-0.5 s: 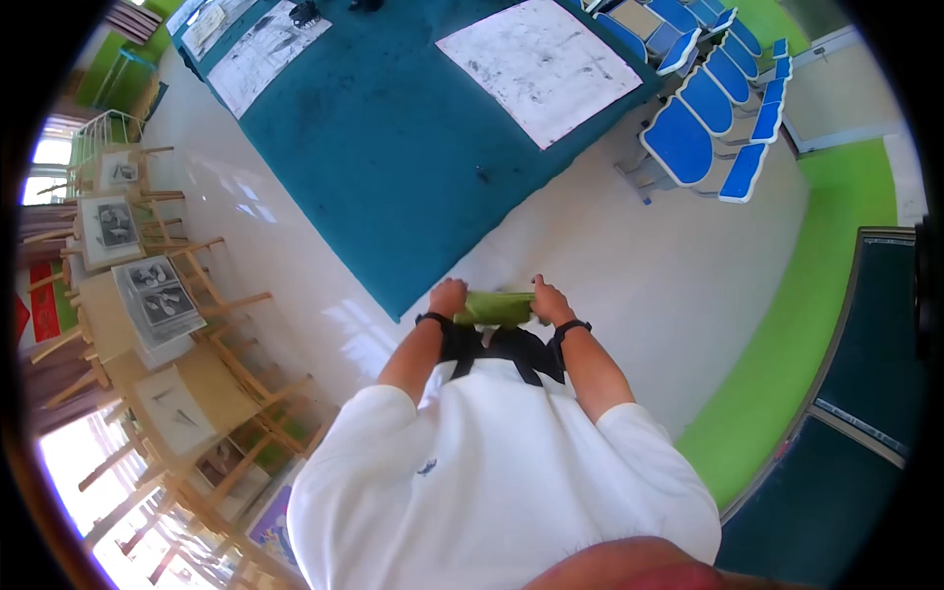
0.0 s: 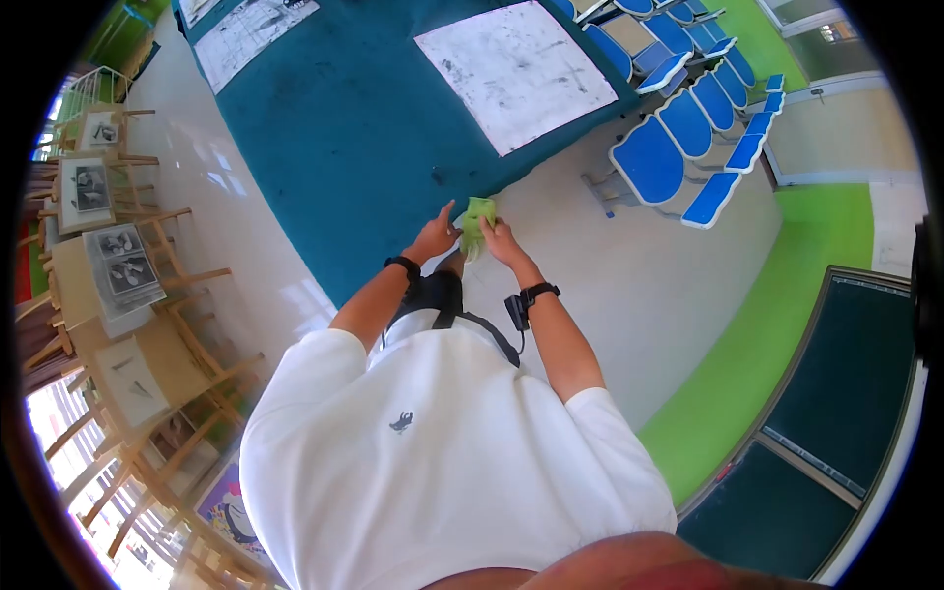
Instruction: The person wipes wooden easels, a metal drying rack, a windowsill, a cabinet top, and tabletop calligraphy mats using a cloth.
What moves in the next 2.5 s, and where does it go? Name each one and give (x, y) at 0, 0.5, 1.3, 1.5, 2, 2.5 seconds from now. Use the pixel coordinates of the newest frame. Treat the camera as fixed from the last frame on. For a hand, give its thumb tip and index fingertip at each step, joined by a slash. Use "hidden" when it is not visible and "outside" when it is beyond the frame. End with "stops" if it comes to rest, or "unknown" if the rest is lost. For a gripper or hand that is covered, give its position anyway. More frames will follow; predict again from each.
green cleaning cloth: (476, 224) (557, 129) (535, 99) (534, 99) (597, 83) (531, 114)
left hand: (455, 232)/(452, 204) (490, 76)/(506, 85) (508, 131)/(491, 110) (505, 121)/(487, 111) (508, 121)/(484, 119) (528, 120)/(508, 103)
right hand: (478, 220)/(479, 224) (562, 141)/(563, 147) (518, 114)/(513, 108) (529, 98)/(520, 95) (606, 81)/(604, 75) (542, 121)/(541, 121)

